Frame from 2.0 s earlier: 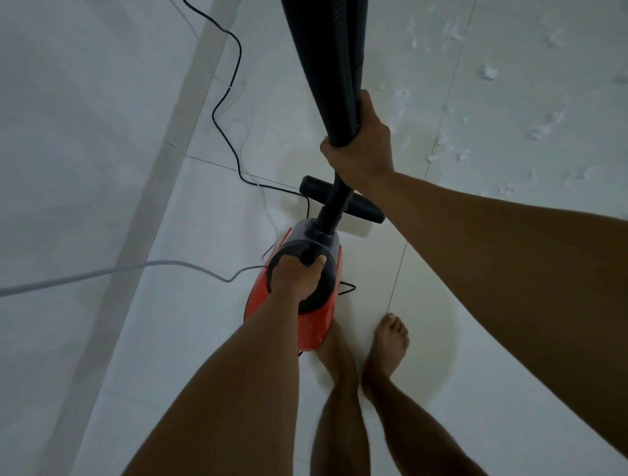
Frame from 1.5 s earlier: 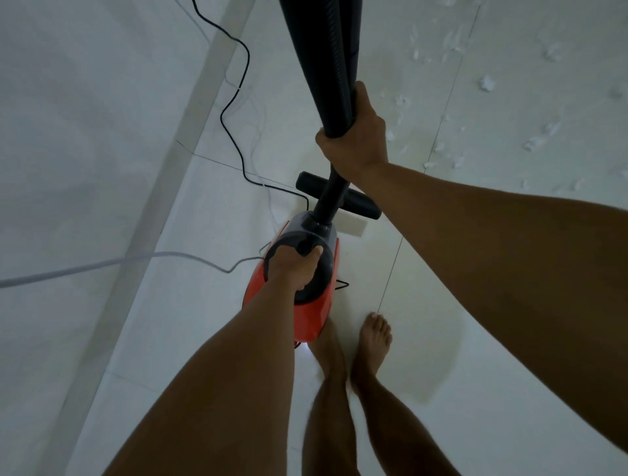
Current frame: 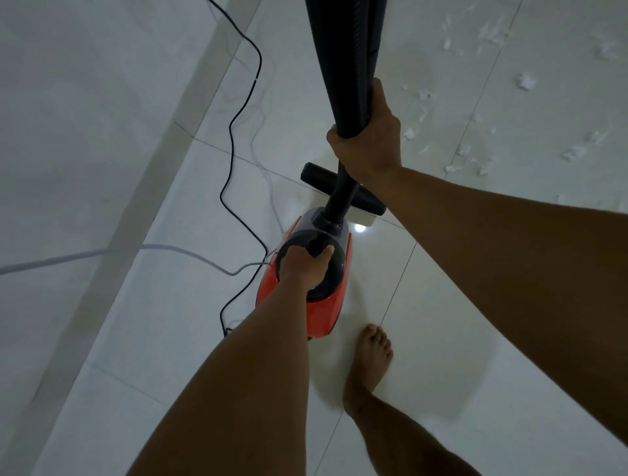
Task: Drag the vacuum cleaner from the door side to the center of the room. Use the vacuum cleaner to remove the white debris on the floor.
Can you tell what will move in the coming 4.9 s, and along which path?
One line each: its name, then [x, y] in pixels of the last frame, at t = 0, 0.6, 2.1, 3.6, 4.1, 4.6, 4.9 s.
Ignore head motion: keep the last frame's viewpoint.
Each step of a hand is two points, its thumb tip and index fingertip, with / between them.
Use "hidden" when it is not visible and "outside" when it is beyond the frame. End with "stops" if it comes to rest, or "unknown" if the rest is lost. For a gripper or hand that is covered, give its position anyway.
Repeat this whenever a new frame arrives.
black vacuum wand with hose and floor nozzle: [362, 113] [347, 137] [356, 154] [406, 115] [428, 36] outside outside
left hand: [331, 245]/[315, 262] [321, 246]/[311, 261] [290, 320]/[292, 251] [369, 137]/[301, 14] outside [517, 28]/outside [546, 112]/[430, 46]
right hand: [338, 129]/[354, 100] [325, 152]/[340, 128] [348, 163]/[357, 141] [369, 163]/[388, 131] [418, 124]/[465, 70] unknown

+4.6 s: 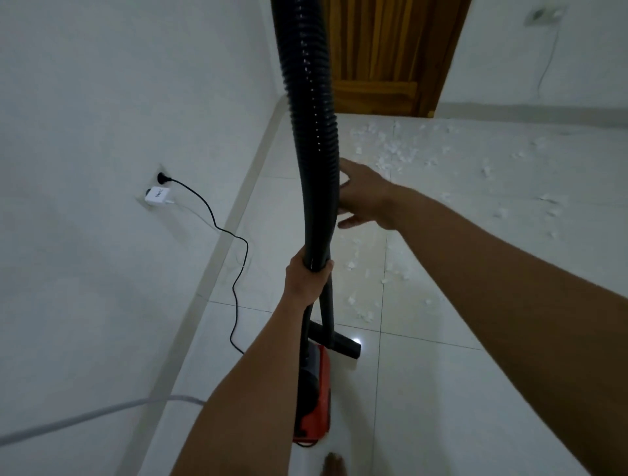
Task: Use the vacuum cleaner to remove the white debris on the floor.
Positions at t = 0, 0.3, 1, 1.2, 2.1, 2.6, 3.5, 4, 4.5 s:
black vacuum wand with hose and floor nozzle: [323, 250] [321, 229] [343, 160] [358, 187] [399, 262] [402, 284] [371, 363] [373, 393] [378, 391]
left hand: [332, 263]/[322, 254] [342, 282]/[317, 263] [353, 121]/[354, 148] [365, 136]/[367, 154] [396, 242]/[392, 252] [402, 263]/[396, 275] [376, 344]/[374, 355] [382, 367]/[377, 377] [380, 376]/[380, 384]
right hand: [317, 205]/[316, 171] [302, 191]/[309, 181] [344, 195]/[336, 144] [382, 176]/[374, 144] [401, 260]/[398, 250] [399, 276]/[396, 278] [364, 370]/[369, 358] unknown

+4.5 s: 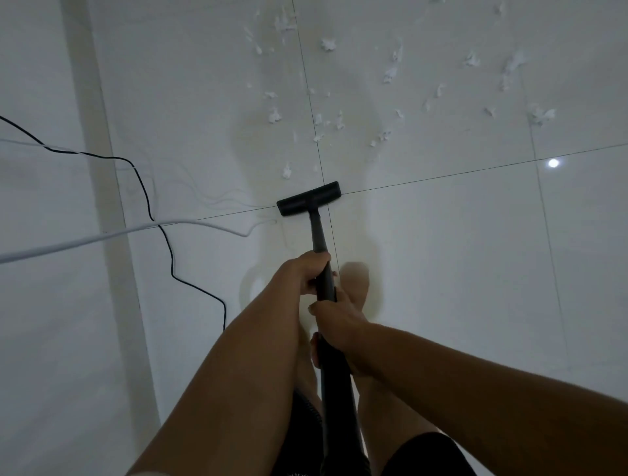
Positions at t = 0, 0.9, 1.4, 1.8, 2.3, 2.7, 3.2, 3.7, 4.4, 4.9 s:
black vacuum wand with hose and floor nozzle: [325, 285] [321, 267] [321, 256] [317, 253] [294, 227] [284, 213] [264, 186] [247, 156] [256, 119] [242, 68]
left hand: [327, 261]/[329, 267] [324, 240]/[317, 234] [321, 224]/[314, 221] [318, 226]/[312, 223] [299, 201]/[291, 198] [288, 192]/[284, 193] [272, 167]/[263, 162] [258, 139]/[248, 130] [257, 85]/[248, 82] [253, 63]/[245, 64]
right hand: [322, 309]/[321, 292] [312, 288]/[321, 262] [317, 259]/[323, 249] [308, 267]/[310, 253] [283, 232]/[285, 222] [270, 218]/[272, 210] [241, 192]/[243, 190] [223, 148]/[232, 143] unknown

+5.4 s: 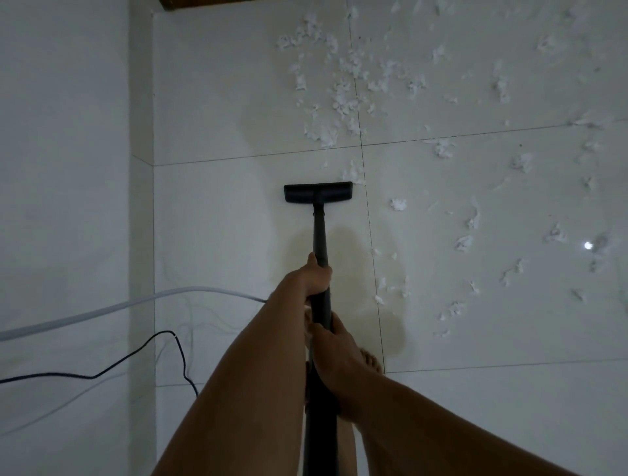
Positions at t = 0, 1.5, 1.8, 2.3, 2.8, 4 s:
black vacuum wand with hose and floor nozzle: [321, 304] [324, 255] [327, 277] [329, 279] [326, 257] [305, 235]
left hand: [328, 270]/[311, 253] [330, 221]/[319, 211] [335, 243]/[321, 230] [334, 246]/[315, 232] [330, 226]/[315, 214] [311, 201]/[297, 188]
right hand: [309, 323]/[309, 311] [313, 265]/[311, 254] [321, 291]/[325, 270] [325, 290]/[324, 272] [326, 260]/[330, 243] [291, 241]/[297, 231]

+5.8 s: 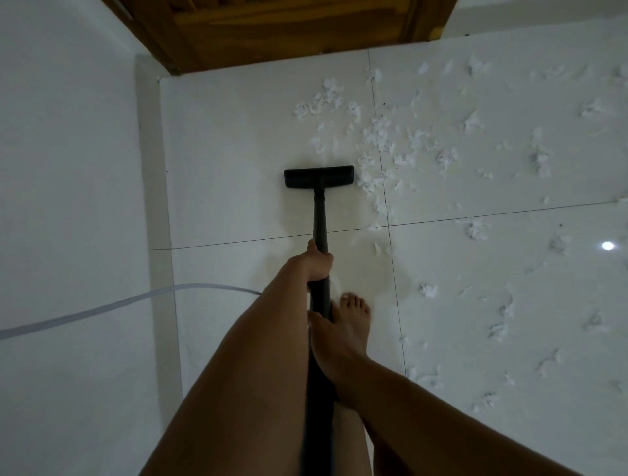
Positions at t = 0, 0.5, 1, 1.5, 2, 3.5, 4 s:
black vacuum wand with hose and floor nozzle: [320, 294] [319, 260] [312, 227] [306, 214] [305, 203] [316, 186] [318, 205]
left hand: [328, 257]/[311, 239] [325, 220]/[310, 209] [319, 197]/[303, 183] [314, 185]/[299, 170] [312, 173]/[297, 159] [327, 156]/[313, 143] [330, 173]/[313, 159]

